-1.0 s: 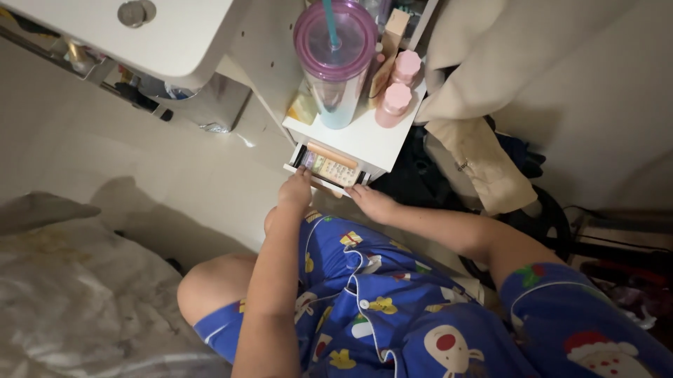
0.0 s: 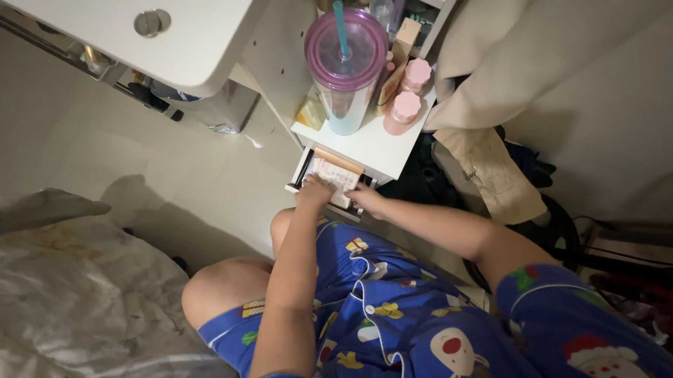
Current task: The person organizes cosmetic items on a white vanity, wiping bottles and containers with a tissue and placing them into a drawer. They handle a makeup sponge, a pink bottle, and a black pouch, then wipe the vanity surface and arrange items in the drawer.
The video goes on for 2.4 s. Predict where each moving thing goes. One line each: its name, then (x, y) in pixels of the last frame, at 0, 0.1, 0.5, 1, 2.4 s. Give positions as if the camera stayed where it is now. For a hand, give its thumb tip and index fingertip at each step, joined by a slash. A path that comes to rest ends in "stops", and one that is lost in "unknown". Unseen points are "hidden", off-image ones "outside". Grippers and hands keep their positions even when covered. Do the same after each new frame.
pale pink printed cosmetic box: (333, 180) (334, 180) (321, 172) (322, 172) (281, 174)
left hand: (333, 183)/(312, 175) (333, 185)/(308, 167) (317, 180)/(296, 164) (311, 174)/(300, 170) (280, 175)/(278, 165)
right hand: (345, 193)/(345, 187) (338, 195)/(338, 189) (323, 198)/(320, 192) (338, 170)/(337, 170) (289, 176)/(288, 173)

